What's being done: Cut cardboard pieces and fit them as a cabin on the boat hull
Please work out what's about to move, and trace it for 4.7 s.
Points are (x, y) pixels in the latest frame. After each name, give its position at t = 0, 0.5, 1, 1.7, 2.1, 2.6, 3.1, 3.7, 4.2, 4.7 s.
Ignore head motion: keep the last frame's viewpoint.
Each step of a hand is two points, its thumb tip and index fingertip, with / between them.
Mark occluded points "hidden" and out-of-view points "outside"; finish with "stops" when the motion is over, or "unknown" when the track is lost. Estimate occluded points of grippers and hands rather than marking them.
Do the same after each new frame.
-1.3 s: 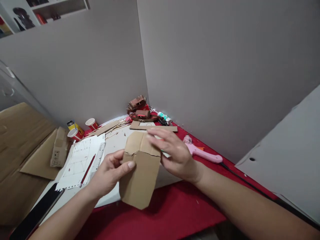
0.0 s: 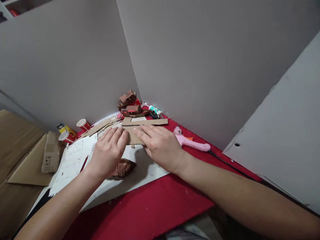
creased brown cardboard piece: (131, 135) (138, 123) (137, 124) (135, 124) (134, 123) (114, 121) (127, 119) (121, 121) (124, 127) (122, 133)
left hand: (123, 142)/(128, 134) (131, 131)/(135, 121) (133, 131)/(136, 124) (123, 132)/(128, 115) (129, 132)/(127, 111) (107, 134)/(105, 132) (121, 139)/(122, 140) (122, 142)/(125, 143) (125, 143)/(127, 146) (112, 143)/(108, 151)
right hand: (142, 139)/(134, 130) (146, 128)/(138, 117) (148, 128)/(137, 117) (148, 129)/(137, 116) (150, 127)/(139, 115) (141, 128)/(137, 114) (129, 139)/(130, 140) (130, 140)/(129, 142) (129, 142)/(129, 143) (145, 130)/(140, 112)

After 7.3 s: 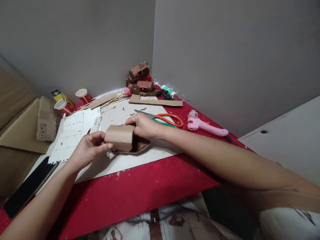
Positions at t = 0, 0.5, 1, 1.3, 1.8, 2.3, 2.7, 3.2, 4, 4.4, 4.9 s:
creased brown cardboard piece: (119, 137) (120, 137) (122, 140) (123, 140) (127, 140) (130, 136) (136, 107) (123, 108) (91, 118) (83, 127) (76, 102)
left hand: (114, 145)/(110, 145) (115, 147)/(111, 147) (115, 149)/(111, 151) (111, 149)/(111, 146) (101, 143)/(103, 134) (106, 142)/(111, 139) (98, 137)/(104, 134) (104, 128)/(110, 122) (85, 120)/(82, 116) (75, 120)/(73, 113) (50, 88)/(47, 77)
right hand: (133, 131)/(122, 133) (135, 132)/(124, 134) (134, 133)/(124, 134) (135, 134)/(124, 137) (131, 137)/(124, 139) (128, 133)/(127, 134) (127, 127)/(129, 122) (116, 129)/(120, 136) (160, 126)/(155, 115) (164, 127)/(163, 124) (156, 130)/(146, 123)

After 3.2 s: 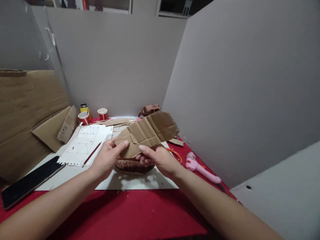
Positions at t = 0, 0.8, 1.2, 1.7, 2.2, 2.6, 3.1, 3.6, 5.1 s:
creased brown cardboard piece: (146, 133) (122, 133) (117, 137) (126, 122) (133, 123) (134, 125) (136, 125) (146, 125) (159, 139)
scissors with green and orange handles: (173, 155) (164, 151) (160, 150) (171, 147) (168, 150) (165, 153) (166, 155) (173, 152) (177, 157)
left hand: (132, 142)/(133, 139) (120, 133)/(115, 129) (116, 131)/(113, 126) (120, 112)/(116, 105) (129, 111)/(125, 102) (132, 109)/(128, 106) (135, 111)/(130, 106) (146, 109)/(142, 106) (160, 122)/(154, 118)
right hand: (139, 146)/(136, 153) (166, 156)/(163, 146) (167, 159)/(167, 156) (168, 156)/(157, 149) unknown

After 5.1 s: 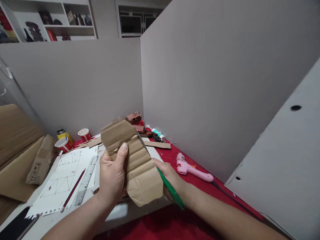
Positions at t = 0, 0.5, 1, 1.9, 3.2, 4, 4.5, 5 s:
creased brown cardboard piece: (133, 161) (131, 164) (138, 172) (134, 181) (132, 183) (131, 145) (96, 131) (96, 131)
scissors with green and orange handles: (160, 172) (160, 174) (161, 171) hidden (162, 149) (181, 145) (159, 165) (155, 169)
left hand: (128, 142)/(125, 136) (126, 140)/(126, 137) (131, 143)/(128, 136) (133, 146)/(134, 141) (142, 156)/(143, 150) (148, 155)/(152, 152) (118, 137)/(116, 136) (116, 143)/(112, 147)

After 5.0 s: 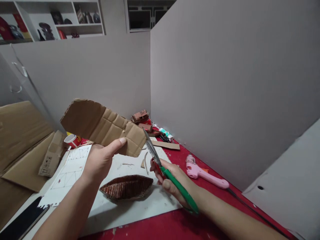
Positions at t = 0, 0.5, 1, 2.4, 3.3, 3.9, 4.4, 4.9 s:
creased brown cardboard piece: (103, 128) (103, 128) (109, 132) (122, 142) (132, 150) (129, 153) (137, 163) (140, 171)
left hand: (124, 141)/(119, 145) (125, 134)/(119, 125) (128, 136)/(121, 127) (132, 138)/(124, 125) (142, 146)/(135, 133) (131, 138)/(126, 128) (138, 142)/(132, 133) (136, 141)/(132, 135)
right hand: (163, 184)/(152, 174) (155, 181)/(159, 184) (156, 181)/(158, 182) (152, 177)/(158, 178) (150, 174)/(152, 176) (150, 178)/(154, 182) (151, 174)/(151, 179) (150, 175)/(153, 176)

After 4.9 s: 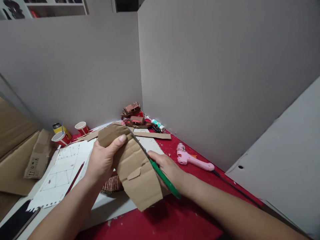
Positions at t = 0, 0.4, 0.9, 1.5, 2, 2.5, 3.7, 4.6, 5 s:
creased brown cardboard piece: (130, 165) (131, 167) (131, 169) (129, 173) (123, 178) (113, 180) (127, 147) (89, 124) (89, 125)
scissors with green and orange handles: (152, 162) (152, 161) (150, 157) (151, 159) (153, 160) (151, 161) (183, 134) (154, 160) (154, 161)
left hand: (125, 135)/(120, 129) (126, 134)/(124, 130) (127, 135)/(126, 132) (128, 135)/(127, 133) (130, 141)/(128, 138) (127, 147)/(125, 145) (143, 149)/(139, 142) (110, 134)/(104, 144) (112, 132)/(109, 137)
right hand: (141, 167)/(145, 167) (142, 165)/(147, 169) (141, 163)/(150, 164) (142, 165)/(152, 168) (144, 167)/(153, 170) (144, 169)/(154, 170) (163, 138)/(164, 139) (152, 168)/(144, 164) (151, 168)/(149, 169)

